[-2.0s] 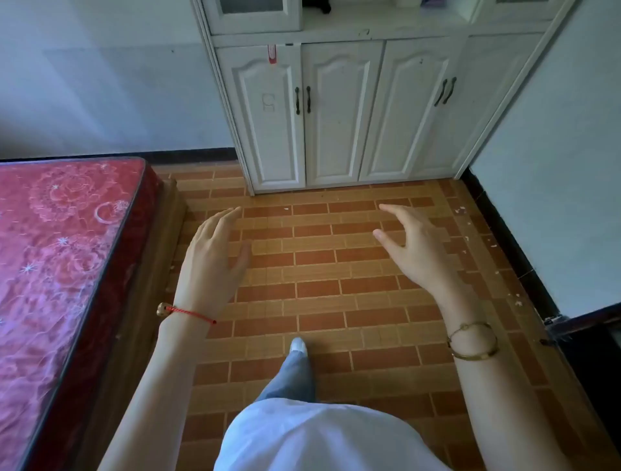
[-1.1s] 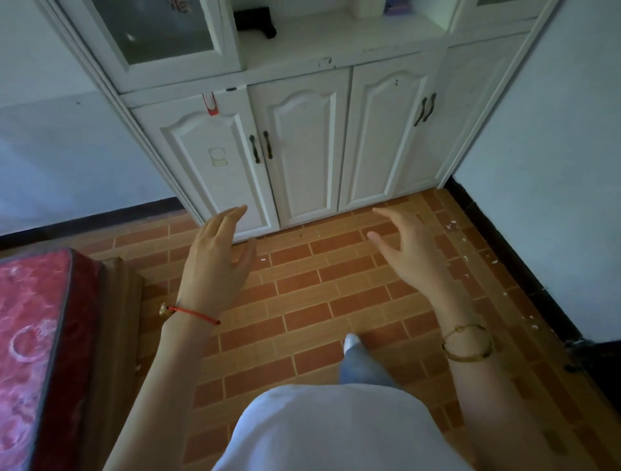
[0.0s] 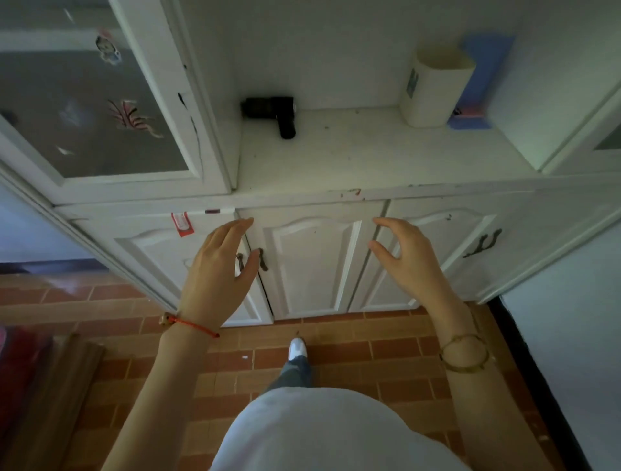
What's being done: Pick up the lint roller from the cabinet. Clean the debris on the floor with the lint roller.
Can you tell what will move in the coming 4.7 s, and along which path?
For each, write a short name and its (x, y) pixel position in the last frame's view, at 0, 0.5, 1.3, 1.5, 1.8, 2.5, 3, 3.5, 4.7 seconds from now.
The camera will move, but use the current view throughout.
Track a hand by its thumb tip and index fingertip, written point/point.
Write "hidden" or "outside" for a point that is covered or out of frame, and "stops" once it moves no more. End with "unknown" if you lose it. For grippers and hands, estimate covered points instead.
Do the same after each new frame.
black handheld mini vacuum (lint remover): (273, 111) (273, 111) (273, 111) (274, 110) (274, 106) (310, 124) (325, 126) (359, 143) outside
left hand: (254, 253)/(248, 223) (262, 167)/(260, 142) (264, 133)/(257, 116) (264, 131)/(256, 115) (266, 131)/(258, 116) (285, 108)/(287, 117) (298, 107)/(299, 117) (335, 119)/(339, 128) outside
right hand: (370, 242)/(374, 219) (338, 159)/(342, 144) (288, 110)/(298, 114) (279, 115)/(294, 119) (279, 113)/(292, 117) (318, 134)/(325, 136) (328, 138)/(323, 136) (354, 153)/(352, 153) outside

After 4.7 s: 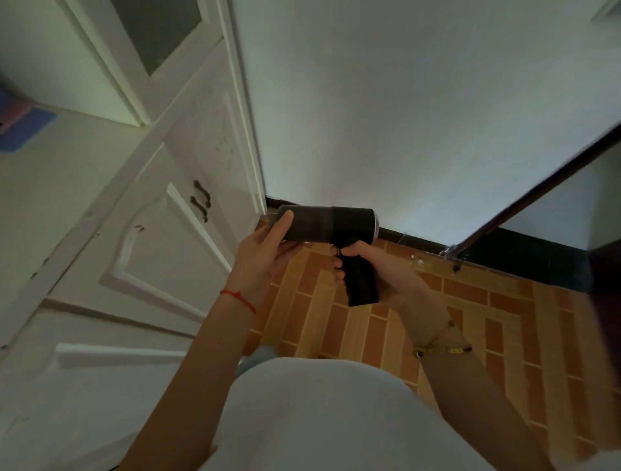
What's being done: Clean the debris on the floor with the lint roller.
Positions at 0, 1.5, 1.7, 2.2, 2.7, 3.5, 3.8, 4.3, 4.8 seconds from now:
black handheld mini vacuum (lint remover): (336, 229) (341, 94) (340, 105) (329, 171) (317, 223) (314, 233) stops
left hand: (291, 216)/(297, 221) (313, 95)/(316, 106) (313, 105)/(315, 116) (299, 187)/(298, 188) (295, 235)/(293, 231) (295, 245)/(291, 238) stops
right hand: (336, 255)/(333, 256) (340, 116)/(337, 123) (338, 121)/(337, 132) (326, 180)/(326, 185) (316, 229)/(318, 230) (312, 240)/(315, 237) (313, 237)/(318, 232) (310, 231)/(315, 226) (310, 237)/(314, 232)

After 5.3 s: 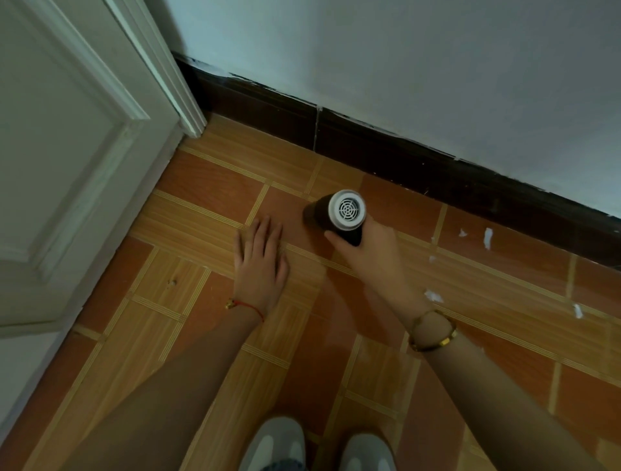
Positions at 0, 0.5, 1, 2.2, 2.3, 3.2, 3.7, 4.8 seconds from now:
black handheld mini vacuum (lint remover): (337, 215) (234, 246) (199, 234) (168, 176) (165, 180) (218, 148) (218, 126) (292, 190)
left hand: (283, 252)/(277, 223) (169, 292)/(156, 274) (156, 304)/(138, 286) (157, 304)/(139, 285) (157, 304)/(139, 286) (221, 238)/(210, 218) stops
right hand: (326, 232)/(343, 209) (233, 267)/(240, 240) (196, 257)/(207, 229) (161, 200)/(182, 175) (160, 204)/(177, 180) (210, 169)/(229, 146) (211, 146)/(227, 119) (285, 211)/(299, 190)

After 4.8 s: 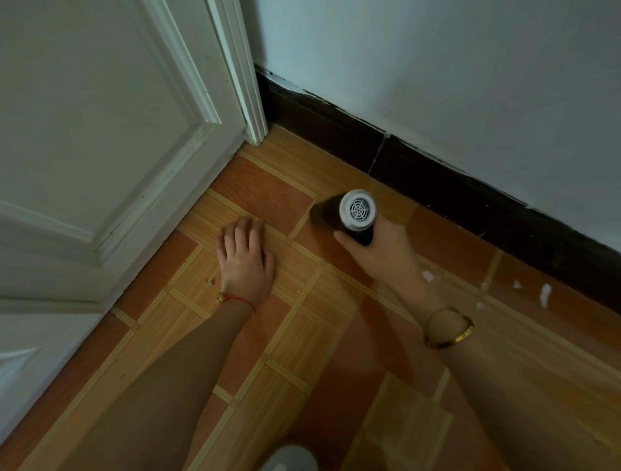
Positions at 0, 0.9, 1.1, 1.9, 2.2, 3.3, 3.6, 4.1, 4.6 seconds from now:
black handheld mini vacuum (lint remover): (346, 214) (364, 287) (430, 276) (464, 303) (474, 292) (456, 279) (476, 257) (468, 233) (464, 234)
left hand: (265, 246)/(257, 224) (285, 272)/(283, 249) (317, 272)/(319, 248) (373, 283)/(375, 257) stops
right hand: (336, 234)/(352, 214) (354, 308)/(367, 287) (414, 292)/(438, 276) (451, 320)/(469, 305) (459, 307)/(477, 295) (443, 295)/(464, 273) (459, 267)/(487, 251) (450, 243)/(478, 227) (446, 243)/(473, 228)

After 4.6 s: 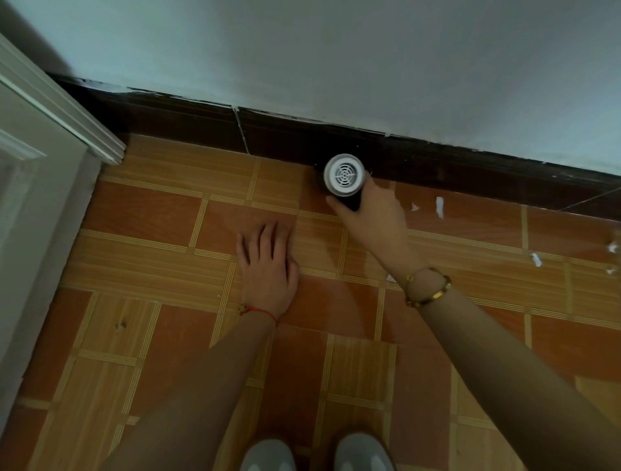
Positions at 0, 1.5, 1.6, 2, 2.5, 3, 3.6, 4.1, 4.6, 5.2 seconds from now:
black handheld mini vacuum (lint remover): (343, 178) (354, 189) (342, 187) (408, 186) (442, 216) (444, 230) (462, 212) (474, 215) (461, 254) (456, 283)
left hand: (287, 255)/(282, 228) (288, 256)/(282, 228) (288, 256)/(282, 228) (289, 256)/(281, 229) (353, 265)/(353, 239) stops
right hand: (328, 193)/(351, 169) (348, 202)/(367, 172) (336, 200)/(354, 169) (395, 205)/(418, 183) (427, 235)/(448, 210) (431, 248)/(454, 218) (444, 226)/(473, 205) (456, 230)/(483, 211) (447, 273)/(463, 252) (443, 300)/(466, 274)

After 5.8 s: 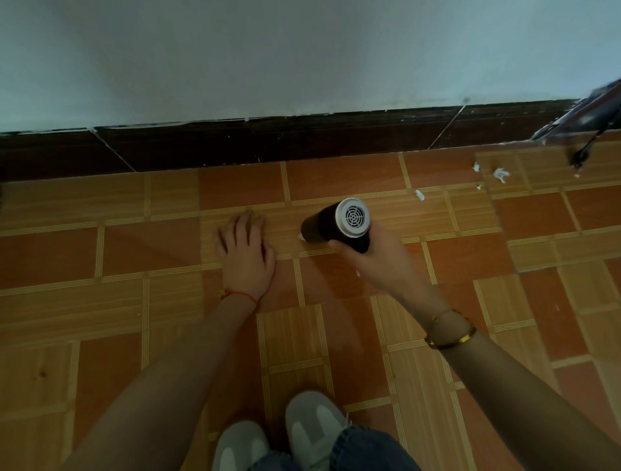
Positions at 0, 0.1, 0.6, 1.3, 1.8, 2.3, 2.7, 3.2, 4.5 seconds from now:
black handheld mini vacuum (lint remover): (340, 222) (332, 228) (339, 203) (322, 229) (400, 241) (408, 268) (415, 248) (443, 209) (473, 176)
left hand: (264, 242)/(258, 220) (264, 242)/(258, 219) (264, 243)/(259, 219) (264, 243)/(257, 220) (305, 261)/(303, 237) (324, 264)/(321, 240) (336, 241)/(332, 217) (355, 218)/(351, 195) (357, 217)/(352, 195)
right hand: (330, 241)/(344, 217) (325, 244)/(339, 216) (328, 220)/(347, 200) (316, 247)/(331, 215) (387, 259)/(406, 237) (396, 284)/(416, 260) (404, 261)/(423, 240) (430, 220)/(452, 207) (455, 184)/(471, 181)

